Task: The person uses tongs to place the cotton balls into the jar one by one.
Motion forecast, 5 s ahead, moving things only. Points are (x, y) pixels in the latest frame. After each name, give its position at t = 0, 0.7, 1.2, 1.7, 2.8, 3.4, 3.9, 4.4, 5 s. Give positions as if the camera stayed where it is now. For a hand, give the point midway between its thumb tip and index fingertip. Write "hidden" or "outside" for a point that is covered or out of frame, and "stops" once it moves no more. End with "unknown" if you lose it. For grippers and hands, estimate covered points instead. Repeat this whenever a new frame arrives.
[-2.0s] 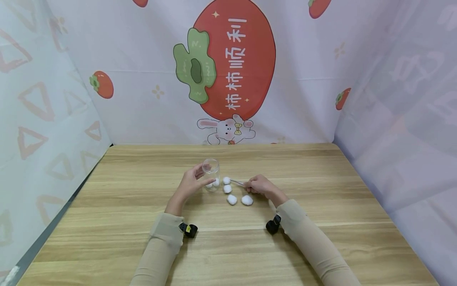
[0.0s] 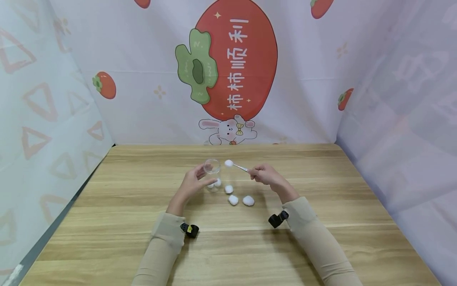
metal tweezers: (241, 168) (240, 165) (236, 164) (232, 165) (227, 167) (227, 167) (229, 167) (233, 169) (237, 173)
white cotton ball: (228, 163) (226, 160) (223, 159) (218, 160) (213, 163) (215, 184) hidden hidden hidden
right hand: (250, 176) (249, 173) (246, 173) (241, 173) (235, 174) (235, 175) (237, 175) (241, 177) (245, 181)

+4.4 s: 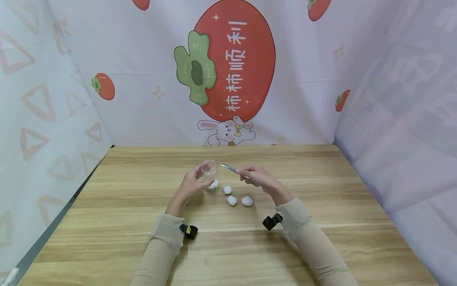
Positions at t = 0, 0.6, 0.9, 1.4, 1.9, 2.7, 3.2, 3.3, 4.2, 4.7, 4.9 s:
metal tweezers: (232, 169) (236, 173) (237, 175) (239, 179) (239, 183) (241, 188) stops
right hand: (240, 177) (244, 182) (245, 184) (246, 187) (247, 189) (251, 194) (252, 195) (251, 195) (246, 194) stops

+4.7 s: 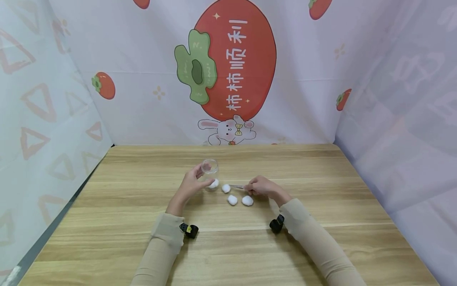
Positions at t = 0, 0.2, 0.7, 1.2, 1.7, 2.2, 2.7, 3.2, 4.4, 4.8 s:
metal tweezers: (239, 188) (238, 188) (235, 190) (235, 189) (236, 187) (237, 186) (238, 183) (238, 180) (237, 172) (236, 168)
white cotton ball: (226, 188) (226, 188) (223, 189) (223, 187) (224, 185) (225, 182) (226, 180) (226, 176) (225, 168) (223, 163)
right hand: (248, 191) (248, 193) (243, 194) (243, 193) (244, 191) (246, 191) (247, 188) (248, 186) (248, 178) (246, 175)

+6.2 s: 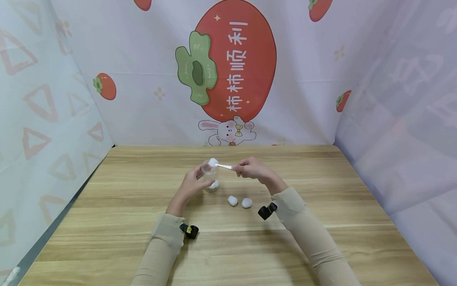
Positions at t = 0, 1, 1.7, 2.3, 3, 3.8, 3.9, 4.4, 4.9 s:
metal tweezers: (226, 166) (226, 167) (232, 169) (241, 172) (248, 176) (249, 187) (250, 188) (257, 192) (260, 196)
white cotton ball: (213, 163) (211, 176) stops
right hand: (235, 173) (234, 174) (241, 176) (249, 180) (257, 183) (260, 192) (261, 194) (267, 197) (271, 201)

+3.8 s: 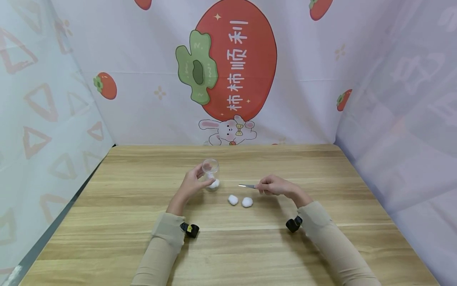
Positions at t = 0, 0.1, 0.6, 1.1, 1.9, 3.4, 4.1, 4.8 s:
metal tweezers: (249, 187) (251, 188) (257, 191) (260, 195) (261, 200) (259, 197) (260, 190) (258, 185)
large white cotton ball: (247, 202) (247, 202) (247, 202) (247, 202) (247, 202) (246, 197) (245, 188) (243, 182)
right hand: (260, 192) (261, 193) (267, 196) (271, 200) (273, 204) (271, 202) (268, 196) (267, 192)

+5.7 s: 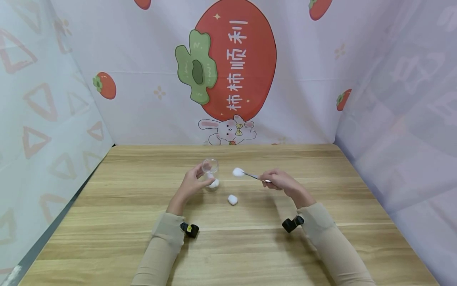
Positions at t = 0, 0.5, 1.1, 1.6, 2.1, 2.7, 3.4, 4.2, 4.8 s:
metal tweezers: (254, 176) (253, 175) (249, 173) (245, 168) (241, 167) (235, 166) (231, 165) (227, 166) (227, 166)
large white cotton ball: (239, 172) (237, 171) (233, 168) (229, 164) (225, 163) (220, 162) (215, 162) (211, 165) (213, 178)
right hand: (263, 183) (261, 181) (257, 178) (253, 176) (249, 174) (243, 173) (237, 172) (233, 172) (234, 173)

